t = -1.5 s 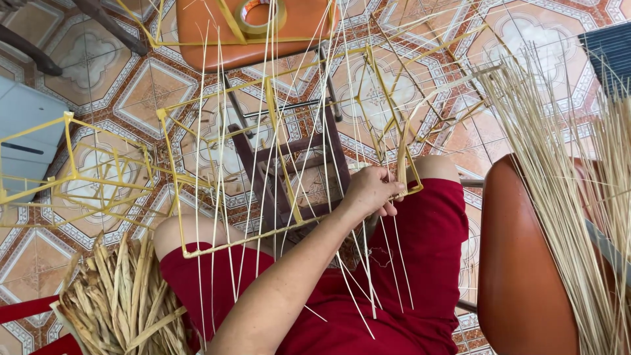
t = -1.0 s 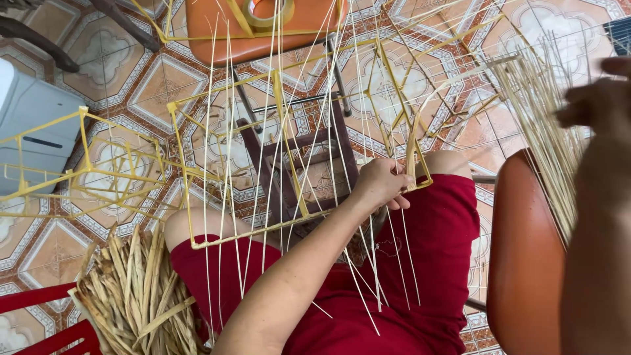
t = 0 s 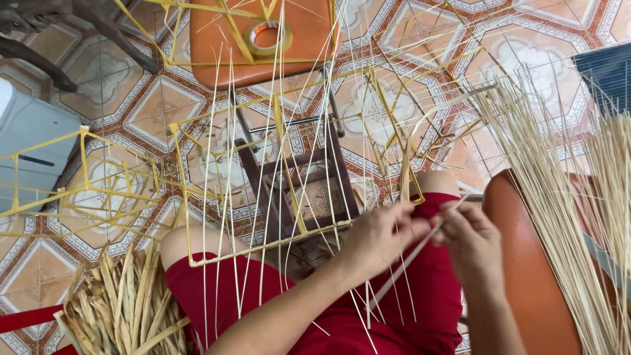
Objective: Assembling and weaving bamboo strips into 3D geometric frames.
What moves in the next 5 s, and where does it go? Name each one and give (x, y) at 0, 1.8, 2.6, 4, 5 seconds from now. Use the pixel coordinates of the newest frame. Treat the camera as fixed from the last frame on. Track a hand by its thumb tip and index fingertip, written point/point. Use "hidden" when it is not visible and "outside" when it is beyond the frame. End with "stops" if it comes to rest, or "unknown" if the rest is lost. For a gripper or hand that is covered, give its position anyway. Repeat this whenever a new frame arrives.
black-handled knife: (608, 266) hidden hidden (378, 251) (372, 251)
thin bamboo strip: (419, 247) (295, 247) (264, 275) (366, 202) (367, 186)
left hand: (418, 219)/(409, 202) (420, 181)/(427, 179) (392, 188)/(400, 172) (369, 204)/(369, 183) (356, 198)/(360, 183)

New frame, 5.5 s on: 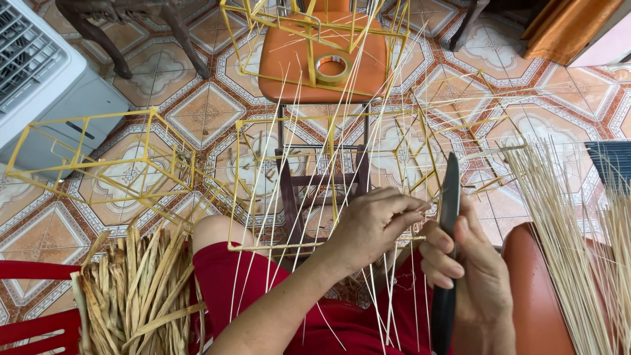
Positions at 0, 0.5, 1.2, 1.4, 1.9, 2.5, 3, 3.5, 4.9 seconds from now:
black-handled knife: (447, 251) (434, 253) (422, 265) (428, 253) (400, 258) (428, 250) (377, 273) (471, 274) outside
thin bamboo strip: (426, 205) (420, 198) (371, 213) (373, 215) (376, 203) (422, 173) (421, 125) (411, 86) (438, 241)
left hand: (421, 214)/(422, 202) (409, 217)/(411, 212) (460, 139)/(447, 134) (457, 150)/(446, 151) (477, 63)/(467, 50) (434, 164)/(438, 163) (482, 47)/(480, 61) outside/(446, 13) (436, 182)/(438, 177)
right hand: (462, 221)/(446, 197) (450, 216)/(438, 196) (425, 204)/(411, 187) (431, 199)/(419, 183) (397, 219)/(383, 205) (429, 198)/(418, 182) (368, 238)/(356, 228) (476, 283)/(466, 262) (598, 341)/(613, 338)

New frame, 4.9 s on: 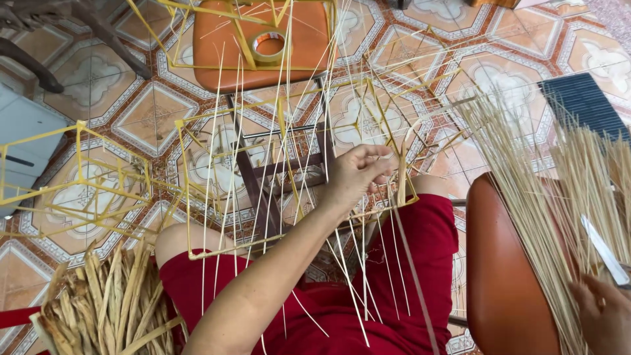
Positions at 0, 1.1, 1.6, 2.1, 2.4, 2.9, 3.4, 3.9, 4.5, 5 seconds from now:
thin bamboo strip: (400, 222) (465, 106) (409, 193) (409, 192) (412, 224) (407, 207) (402, 215) (403, 223) (406, 216) (407, 215)
flat tan dried fiber strip: (406, 143) (411, 140) (408, 153) (405, 174) (424, 133) (423, 157) (433, 143) (435, 147) (418, 149) (439, 225)
left hand: (388, 163)/(391, 156) (405, 195)/(400, 202) (401, 197)/(402, 201) (401, 199)/(407, 206) (404, 196)/(407, 202) (402, 199)/(402, 203) (396, 199)/(404, 204) (399, 206)/(404, 204) (402, 201)/(403, 207) (398, 202)/(396, 198)
right hand: (572, 286)/(585, 279) (493, 80)/(483, 81) (426, 119)/(421, 118) (403, 140)/(408, 129) (401, 178)/(404, 167) (436, 198)/(428, 198) (401, 219)/(401, 197) (402, 222)/(400, 217) (418, 224)/(416, 218) (455, 231)/(453, 223)

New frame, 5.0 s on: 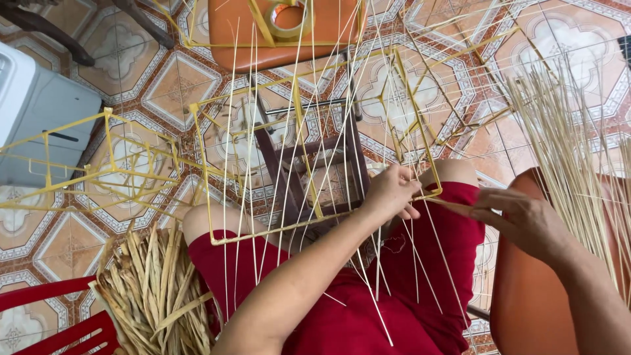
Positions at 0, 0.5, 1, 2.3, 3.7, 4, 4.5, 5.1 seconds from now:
flat tan dried fiber strip: (458, 208) (446, 156) (427, 137) (431, 135) (458, 163) (426, 149) (442, 131) (430, 142)
left hand: (414, 182)/(412, 178) (424, 187)/(414, 166) (421, 192)/(427, 173) (423, 190)/(422, 188) (428, 193)/(428, 185) (432, 197)/(429, 179) (428, 195)/(424, 194) (426, 183)/(423, 184)
right hand: (477, 215)/(475, 206) (459, 136)/(458, 134) (472, 121)/(469, 110) (455, 207)/(455, 208) (476, 149)/(477, 145) (428, 136)/(430, 133) (438, 213)/(441, 196) (446, 204)/(445, 199)

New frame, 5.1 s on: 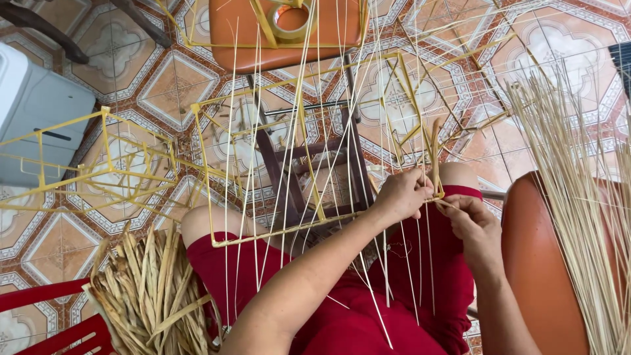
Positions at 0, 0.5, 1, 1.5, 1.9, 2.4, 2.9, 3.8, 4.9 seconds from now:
flat tan dried fiber strip: (435, 148) (463, 206) (459, 166) (442, 140) (428, 138) (465, 205) (470, 201) (449, 189) (466, 206)
left hand: (431, 189)/(428, 190) (434, 190)/(429, 188) (438, 198)/(435, 192) (426, 198)/(425, 198) (439, 201)/(425, 205) (426, 181)/(425, 189) (445, 190)/(429, 187) (430, 181)/(428, 185) (448, 191)/(446, 188)
right hand: (451, 210)/(450, 206) (484, 213)/(477, 213) (468, 149)/(477, 145) (469, 126)/(469, 115) (429, 215)/(441, 203) (491, 207)/(482, 213) (463, 151)/(446, 156) (452, 172)/(445, 175) (491, 204)/(481, 202)

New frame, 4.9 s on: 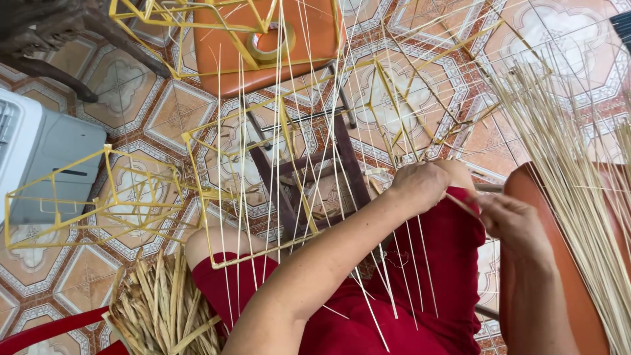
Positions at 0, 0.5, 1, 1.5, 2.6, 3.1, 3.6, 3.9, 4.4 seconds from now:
yellow wire frame with bamboo strips attached: (298, 166) (299, 166) (295, 167) (297, 166) (301, 165) (301, 182) (301, 175) (295, 169) (284, 178)
black-handled knife: hidden hidden hidden hidden hidden hidden (581, 278) (478, 220) (574, 239)
flat tan dried fiber strip: (463, 206) (460, 209) (445, 197) (445, 186) (525, 167) (490, 120) (508, 135) (511, 145) (389, 115)
left hand: (443, 193)/(440, 190) (434, 179)/(440, 181) (435, 189)/(435, 185) (436, 183)/(436, 178) (450, 180)/(457, 176) (453, 173)/(446, 174) (463, 175)/(455, 177) (459, 174)/(452, 176) (389, 177)/(390, 176)
right hand: (487, 202)/(479, 200) (462, 238)/(466, 232) (421, 204)/(428, 204) (443, 194)/(440, 192) (593, 174)/(587, 160) unknown

